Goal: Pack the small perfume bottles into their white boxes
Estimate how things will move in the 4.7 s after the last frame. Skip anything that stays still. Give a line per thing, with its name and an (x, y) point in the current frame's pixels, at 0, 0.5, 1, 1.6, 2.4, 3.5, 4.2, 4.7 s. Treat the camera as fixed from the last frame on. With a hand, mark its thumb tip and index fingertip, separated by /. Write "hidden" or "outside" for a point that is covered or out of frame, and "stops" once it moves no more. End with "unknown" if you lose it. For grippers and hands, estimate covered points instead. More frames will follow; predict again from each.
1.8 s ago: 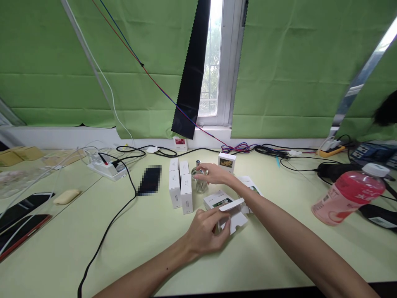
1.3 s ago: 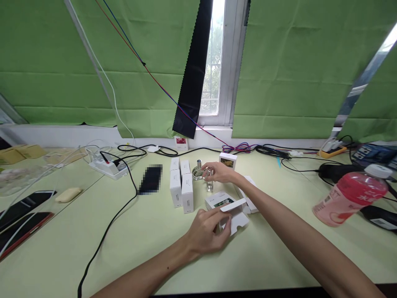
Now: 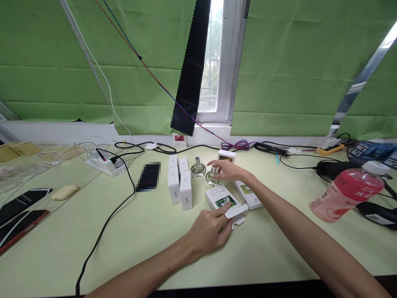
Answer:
white box with dark green picture: (224, 203) (224, 203) (221, 198) (216, 191) (227, 179) (219, 163) stops
left hand: (230, 222)/(232, 225) (230, 221)/(234, 221) (224, 210)/(230, 203) (212, 197)/(217, 191) (212, 201)/(211, 185) (229, 228)/(233, 232) (229, 227)/(232, 233) (231, 224)/(234, 217)
right hand: (214, 177)/(207, 166) (213, 178)/(208, 166) (217, 172)/(215, 164) (215, 173)/(222, 183) (228, 163)/(237, 168) (228, 154)/(228, 157) (240, 170)/(243, 168) (234, 180)/(237, 180)

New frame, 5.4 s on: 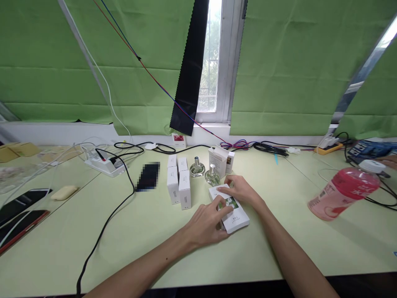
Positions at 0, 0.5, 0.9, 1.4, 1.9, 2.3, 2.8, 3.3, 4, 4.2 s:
round glass perfume bottle: (212, 176) (212, 176) (212, 176) (212, 176) (212, 175) (217, 176) (220, 178) (223, 177) stops
white box with light green flower picture: (229, 208) (226, 209) (225, 207) (224, 207) (223, 205) (221, 203) (221, 202) (217, 200) (214, 198) (214, 196)
left hand: (228, 230)/(233, 212) (230, 222)/(223, 191) (234, 217)/(221, 190) (229, 214)/(217, 189) (228, 212)/(215, 188) (228, 210)/(216, 190) (224, 210)/(218, 192) (217, 211)/(219, 202) (219, 202)/(221, 203) (219, 203)/(221, 201)
right hand: (219, 188)/(227, 188) (217, 190)/(221, 191) (216, 188)/(220, 187) (216, 180)/(218, 176) (216, 179)/(215, 174) (221, 181)/(220, 177) (218, 179)/(220, 174) (222, 180)/(223, 176) (223, 179)/(223, 167) (224, 179)/(223, 166)

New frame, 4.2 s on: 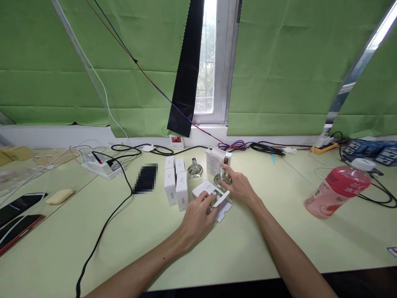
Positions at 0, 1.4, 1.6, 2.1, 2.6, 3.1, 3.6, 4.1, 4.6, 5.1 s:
round glass perfume bottle: (220, 179) (221, 179) (221, 179) (231, 175) (233, 181) (230, 186) (229, 187) (224, 185) (221, 182) (226, 176)
white box with light green flower picture: (211, 197) (210, 196) (208, 194) (207, 191) (206, 189) (205, 190) (206, 189) (205, 188) (203, 185) (207, 183)
left hand: (216, 204)/(219, 202) (212, 206)/(214, 214) (212, 202)/(213, 210) (214, 196)/(215, 198) (214, 192)/(213, 194) (214, 193)/(212, 192) (215, 193)/(212, 191) (216, 194)/(211, 188) (215, 195)/(211, 185) (216, 201)/(214, 186)
right hand: (221, 180)/(220, 167) (220, 179)/(219, 169) (222, 178)/(220, 169) (232, 169)/(235, 163) (232, 170)/(235, 167) (227, 176)/(231, 172) (226, 177)/(232, 174) (222, 174)/(230, 173) (222, 173)/(228, 170) (223, 173)/(228, 168)

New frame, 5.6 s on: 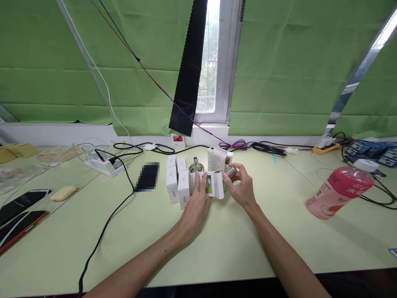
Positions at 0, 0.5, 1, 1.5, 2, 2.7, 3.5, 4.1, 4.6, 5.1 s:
round glass perfume bottle: (228, 176) (235, 173) (237, 171) (235, 172) stops
white box with light green flower picture: (208, 185) (215, 187) (218, 187) stops
left hand: (210, 195)/(206, 172) (219, 198)/(211, 174) (222, 203)/(212, 180) (220, 203)/(212, 187) (221, 206)/(212, 188) stops
right hand: (224, 174)/(228, 168) (230, 173)/(235, 167) (231, 169)/(236, 167) (230, 170)/(234, 168) (228, 170)/(233, 169) (226, 172)/(232, 171) (229, 179)/(232, 174) stops

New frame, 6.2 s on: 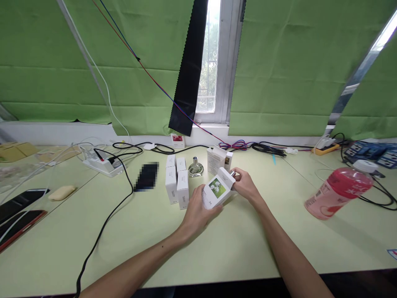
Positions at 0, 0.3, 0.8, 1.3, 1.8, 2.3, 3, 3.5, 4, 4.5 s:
right hand: (227, 182)/(228, 178) (228, 169)/(230, 178) (230, 167)/(230, 178) (228, 170)/(228, 178) (227, 171)/(226, 180) (227, 171)/(225, 181) (226, 175)/(225, 183) (225, 178)/(225, 185) (225, 181)/(224, 187) (228, 187)/(224, 188)

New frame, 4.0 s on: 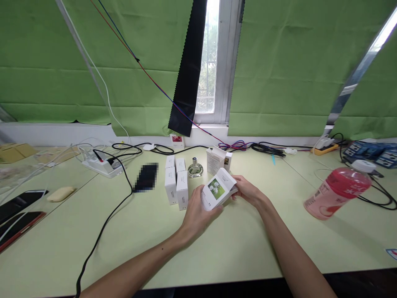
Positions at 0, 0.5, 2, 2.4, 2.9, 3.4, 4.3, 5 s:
left hand: (220, 205)/(210, 189) (220, 206)/(211, 190) (221, 206)/(212, 190) (221, 206)/(212, 190) (224, 206)/(214, 190) (222, 207)/(213, 190) (227, 204)/(212, 188) (229, 206)/(216, 189)
right hand: (225, 182)/(224, 187) (228, 187)/(224, 189) (224, 190)/(222, 191) (224, 190)/(222, 192) (226, 192)/(223, 192) (226, 188)/(223, 188) (234, 186)/(217, 170) (221, 208)/(212, 187)

